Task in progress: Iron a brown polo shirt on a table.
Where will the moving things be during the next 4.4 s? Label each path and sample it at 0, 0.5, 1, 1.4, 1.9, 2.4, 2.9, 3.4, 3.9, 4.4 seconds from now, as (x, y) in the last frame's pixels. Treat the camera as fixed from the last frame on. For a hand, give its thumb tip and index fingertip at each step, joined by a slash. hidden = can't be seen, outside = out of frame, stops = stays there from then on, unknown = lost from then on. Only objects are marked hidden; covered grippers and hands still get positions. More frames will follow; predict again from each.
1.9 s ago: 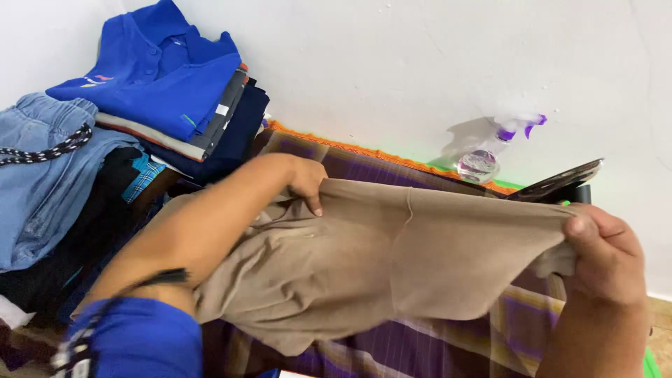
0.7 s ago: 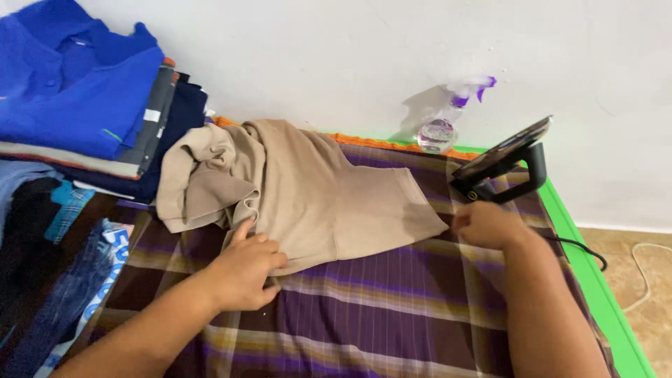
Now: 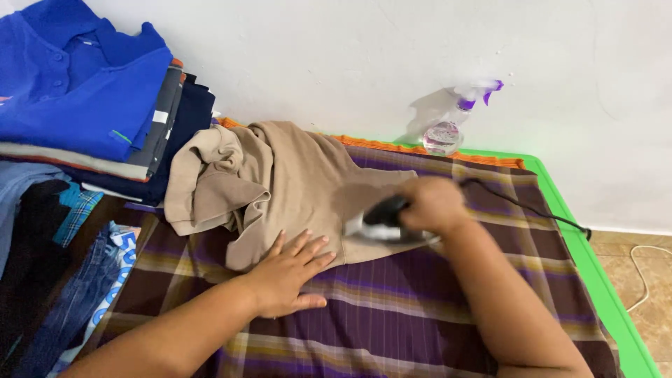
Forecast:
black clothes iron: (394, 223) (396, 199) (403, 200) (362, 217) (358, 213) (366, 204) (381, 203) (395, 201) stops
right hand: (412, 201)/(407, 187) (408, 192)/(407, 183) (427, 194)/(430, 188) (417, 221)/(418, 213) (421, 213)/(423, 206) (423, 210)/(425, 202) (427, 202)/(429, 193) (430, 196)/(433, 188) stops

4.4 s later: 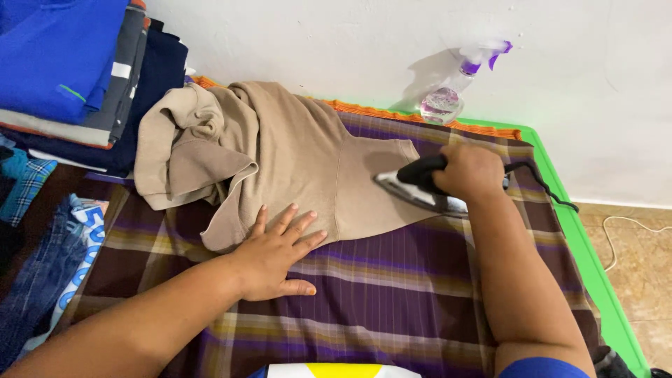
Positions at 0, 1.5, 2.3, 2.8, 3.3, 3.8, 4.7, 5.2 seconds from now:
black clothes iron: (430, 185) (470, 170) (403, 169) (408, 164) (403, 172) (399, 184) (442, 164) (531, 205)
right hand: (436, 178)/(440, 168) (472, 159)/(481, 151) (413, 161)/(416, 153) (413, 154)/(417, 146) (409, 162)/(414, 154) (409, 171)/(411, 161) (442, 142)/(456, 140) (522, 167)/(537, 166)

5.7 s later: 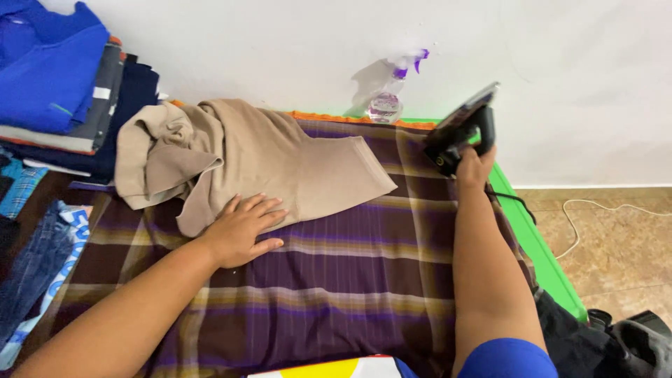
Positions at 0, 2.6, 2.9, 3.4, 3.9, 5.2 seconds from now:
brown polo shirt: (250, 166) (229, 248) (292, 140) (298, 173) (301, 168) (272, 65)
black clothes iron: (462, 131) (439, 113) stops
right hand: (468, 145)/(476, 140) (472, 54)/(469, 41) (410, 54)/(429, 17) (357, 225)/(354, 205) (353, 227)/(347, 186) (568, 97)/(561, 93)

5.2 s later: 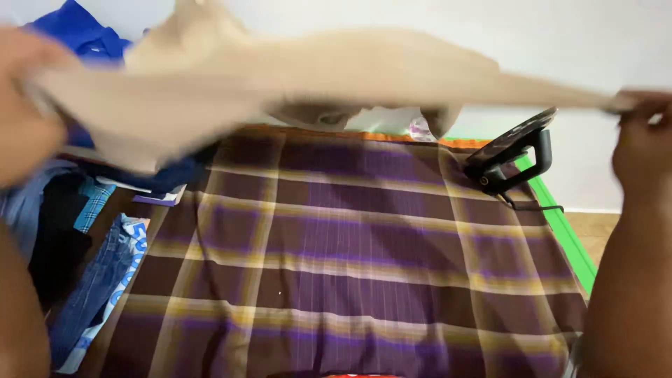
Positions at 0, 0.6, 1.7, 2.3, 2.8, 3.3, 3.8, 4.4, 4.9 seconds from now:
brown polo shirt: (304, 79) (352, 196) (337, 214) (337, 202) stops
black clothes iron: (511, 155) (511, 155) (511, 155) (511, 155) (511, 155) (562, 130) (359, 213) (320, 225) (322, 228)
right hand: (633, 107)/(624, 103) (567, 242)/(566, 234) (478, 246)/(487, 241) (488, 208)/(488, 201) (499, 177)/(507, 174) (577, 157)/(596, 151) (392, 206)/(388, 199) (390, 218)/(389, 210) (464, 217)/(462, 202)

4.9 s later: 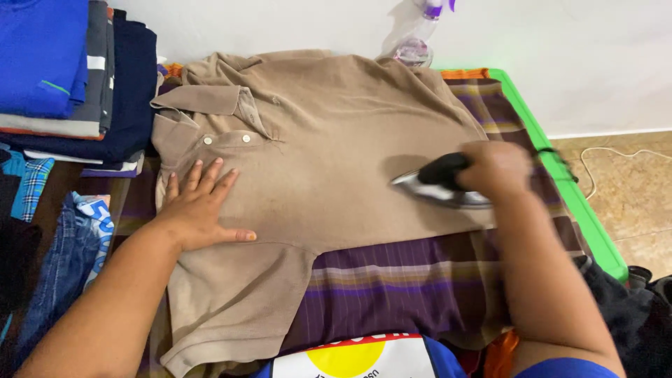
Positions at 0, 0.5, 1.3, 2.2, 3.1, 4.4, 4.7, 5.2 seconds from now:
black clothes iron: (446, 183) (446, 137) (419, 141) (428, 136) (421, 141) (359, 199) (430, 193) (331, 187)
left hand: (253, 242)/(234, 170) (248, 228)/(230, 173) (235, 221)/(224, 174) (234, 220)/(220, 171) (233, 219)/(220, 171) (230, 220)/(218, 172) (229, 218)/(216, 170) (180, 189)/(160, 191)
right hand: (466, 171)/(463, 156) (455, 130)/(452, 120) (436, 130)/(434, 122) (437, 123)/(437, 115) (434, 126)/(434, 117) (383, 180)/(379, 170) (449, 181)/(450, 169) (370, 161)/(369, 150)

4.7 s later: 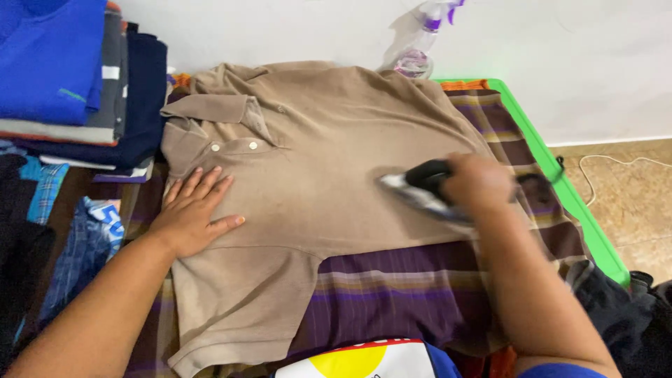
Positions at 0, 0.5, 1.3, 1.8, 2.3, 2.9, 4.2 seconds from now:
black clothes iron: (436, 191) (363, 180) (340, 169) (259, 184) (340, 197) (295, 195) (303, 163)
left hand: (240, 221)/(227, 176) (193, 194)/(173, 196) (181, 189)/(175, 196) (182, 197)/(174, 199) (200, 235)/(184, 242) (198, 241)/(179, 248) (187, 237)/(175, 251)
right hand: (451, 182)/(452, 171) (376, 164)/(374, 154) (346, 146)/(349, 134) (269, 158)/(265, 149) (353, 181)/(352, 166) (307, 178)/(304, 169) (310, 147)/(307, 138)

